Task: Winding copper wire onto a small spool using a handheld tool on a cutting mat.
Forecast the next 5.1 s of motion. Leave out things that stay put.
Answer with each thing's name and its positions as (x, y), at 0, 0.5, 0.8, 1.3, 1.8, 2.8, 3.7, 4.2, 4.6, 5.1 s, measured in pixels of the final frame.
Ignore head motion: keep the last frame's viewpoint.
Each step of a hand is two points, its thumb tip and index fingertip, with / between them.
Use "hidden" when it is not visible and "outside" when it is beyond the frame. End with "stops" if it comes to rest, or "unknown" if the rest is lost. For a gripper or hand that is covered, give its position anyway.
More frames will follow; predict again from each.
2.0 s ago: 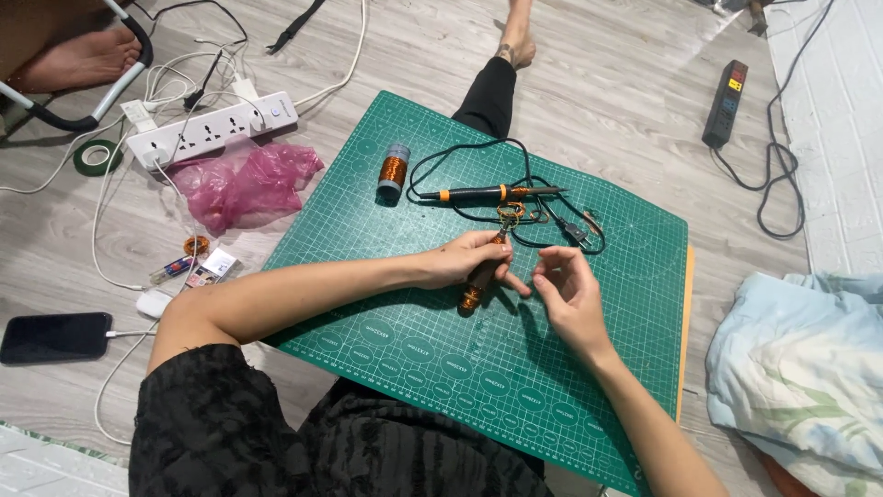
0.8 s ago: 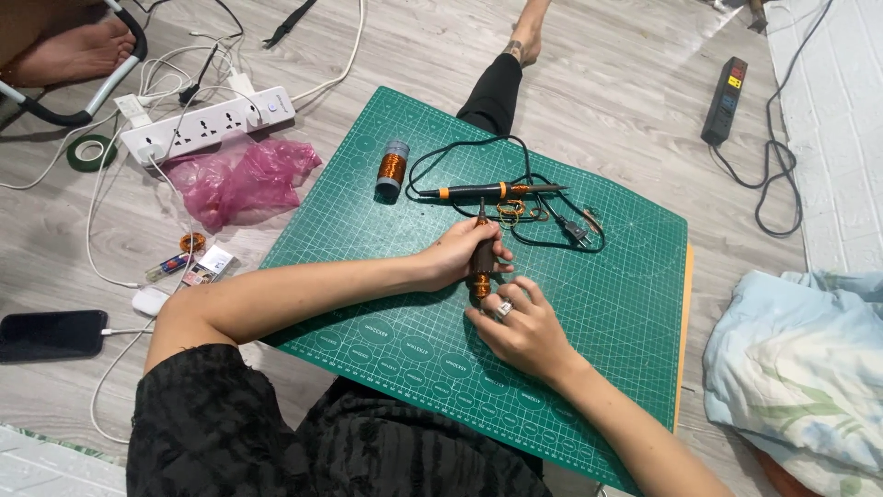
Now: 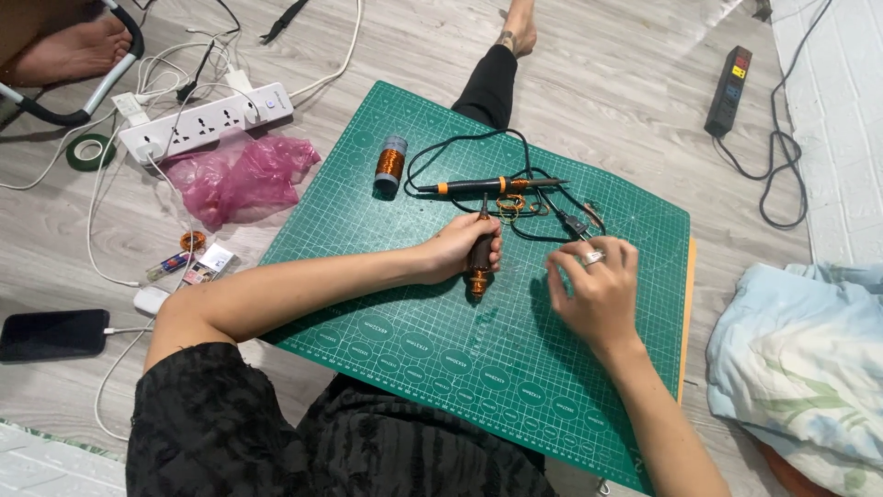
left hand: (495, 219)/(498, 232) (493, 216)/(495, 229) (493, 217)/(495, 229) (494, 218)/(498, 230) (488, 211)/(491, 222) (492, 214)/(494, 225) (491, 214)/(495, 227) (487, 212)/(492, 224) (482, 205)/(488, 218) (489, 210)/(493, 222)
right hand: (555, 258)/(553, 257) (529, 290)/(531, 309) (538, 298)/(539, 308) (511, 275)/(511, 276) (508, 303)/(515, 315) (525, 277)/(532, 255) (504, 274)/(502, 273) (499, 306)/(489, 309) (512, 301)/(495, 295) (576, 267)/(553, 254)

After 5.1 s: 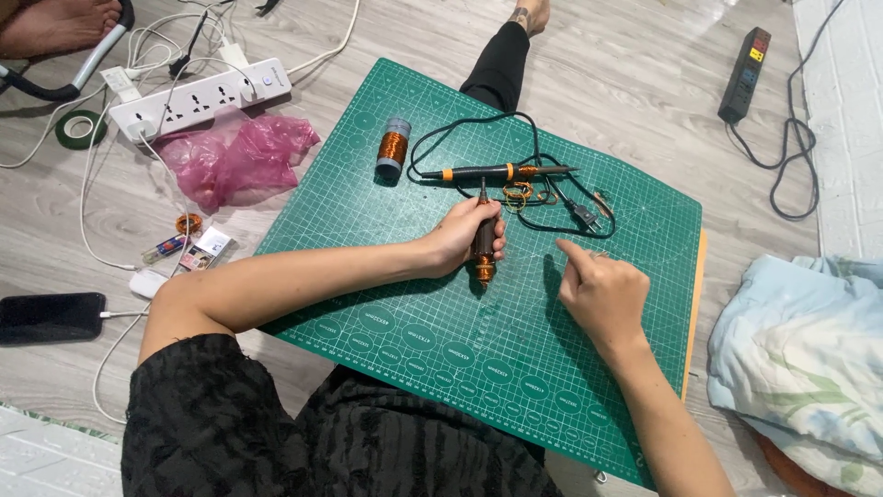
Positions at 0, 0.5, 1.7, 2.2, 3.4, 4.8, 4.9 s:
dark-handled screwdriver wound with copper wire: (484, 237) (485, 239) (483, 238) (485, 240) (486, 239) (443, 210) (448, 222)
left hand: (494, 199)/(498, 211) (496, 201)/(499, 213) (493, 201)/(498, 211) (496, 203)/(500, 214) (496, 202)/(500, 215) (473, 187)/(475, 197) (479, 204)/(479, 214)
right hand: (583, 260)/(560, 246) (508, 277)/(503, 265) (561, 275)/(544, 262) (557, 267)/(535, 247) (488, 296)/(484, 305) (555, 295)/(550, 284) (543, 305)/(534, 284)

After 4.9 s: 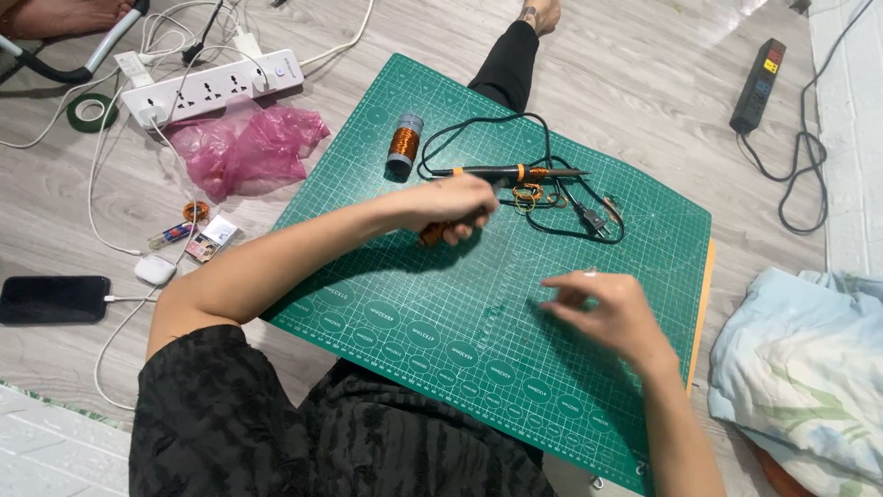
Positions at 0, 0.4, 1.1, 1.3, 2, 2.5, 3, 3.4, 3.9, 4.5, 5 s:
dark-handled screwdriver wound with copper wire: (458, 221) (468, 260) (494, 285) (495, 291) (495, 278) (492, 272) (496, 250) (496, 248) (498, 277) (498, 262) (497, 246)
left hand: (490, 203)/(489, 213) (500, 254)/(490, 261) (514, 287)/(523, 275) (515, 297)/(522, 287) (503, 292)/(511, 270) (508, 283)/(517, 263) (522, 266)/(521, 246) (523, 264)/(523, 239) (513, 300)/(527, 266) (521, 281)/(522, 263) (524, 259)/(522, 241)
right hand: (552, 307)/(543, 285) (521, 272)/(520, 265) (531, 280)/(518, 271) (537, 273)/(530, 269) (537, 266)/(541, 273) (527, 271)/(531, 275) (538, 267)/(526, 262) (541, 269)/(528, 261) (546, 262)/(541, 261) (537, 271)/(536, 274) (544, 275)/(529, 267)

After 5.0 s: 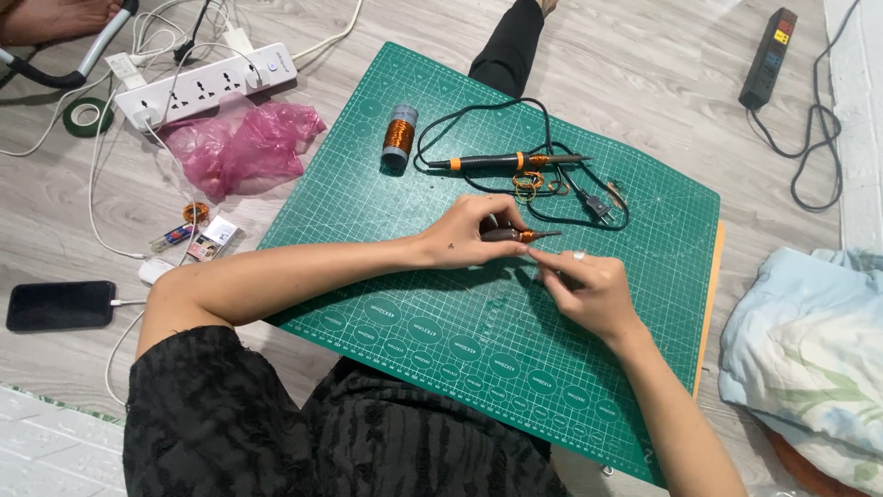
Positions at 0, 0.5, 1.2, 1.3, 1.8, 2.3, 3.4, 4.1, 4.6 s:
dark-handled screwdriver wound with copper wire: (497, 236) (499, 267) (500, 267) (498, 264) (496, 234) (498, 271) (498, 236) (498, 260) (497, 272)
left hand: (524, 249)/(522, 231) (516, 291)/(523, 271) (516, 291)/(525, 271) (518, 287)/(527, 268) (524, 247)/(529, 228) (515, 300)/(533, 271) (521, 244)/(522, 233) (516, 286)/(533, 251) (512, 299)/(528, 273)
right hand: (545, 265)/(530, 258) (541, 257)/(542, 257) (546, 256)/(557, 260) (546, 255)/(558, 261) (547, 265)/(529, 257) (541, 268)/(548, 267) (537, 265)/(527, 265) (534, 262)/(554, 269) (528, 273)/(539, 273)

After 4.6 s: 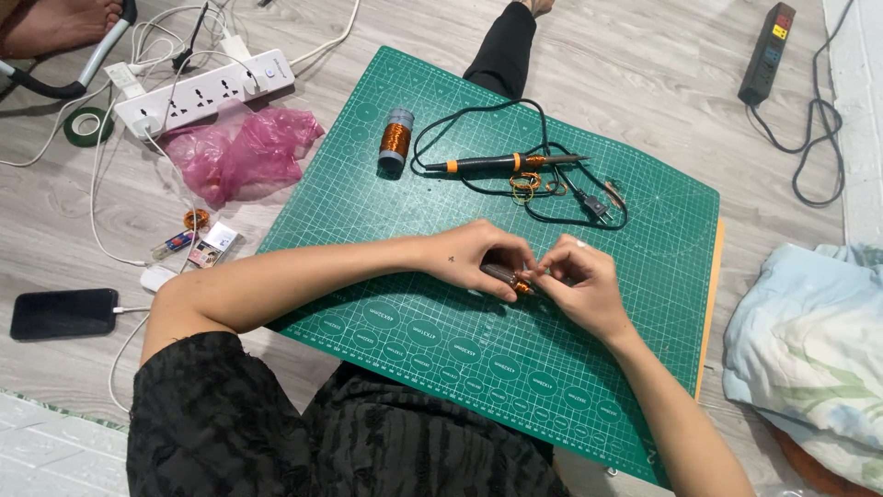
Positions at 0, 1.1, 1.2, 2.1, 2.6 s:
dark-handled screwdriver wound with copper wire: (497, 273) (497, 229) (499, 227) (505, 256) (506, 271)
left hand: (512, 300)/(528, 273) (521, 230)/(526, 214) (520, 227)/(525, 211) (524, 252)/(545, 229) (521, 293)/(536, 281)
right hand: (528, 273)/(538, 273) (547, 258)/(540, 262) (548, 256)/(546, 268) (559, 243)/(564, 257) (549, 268)/(559, 273)

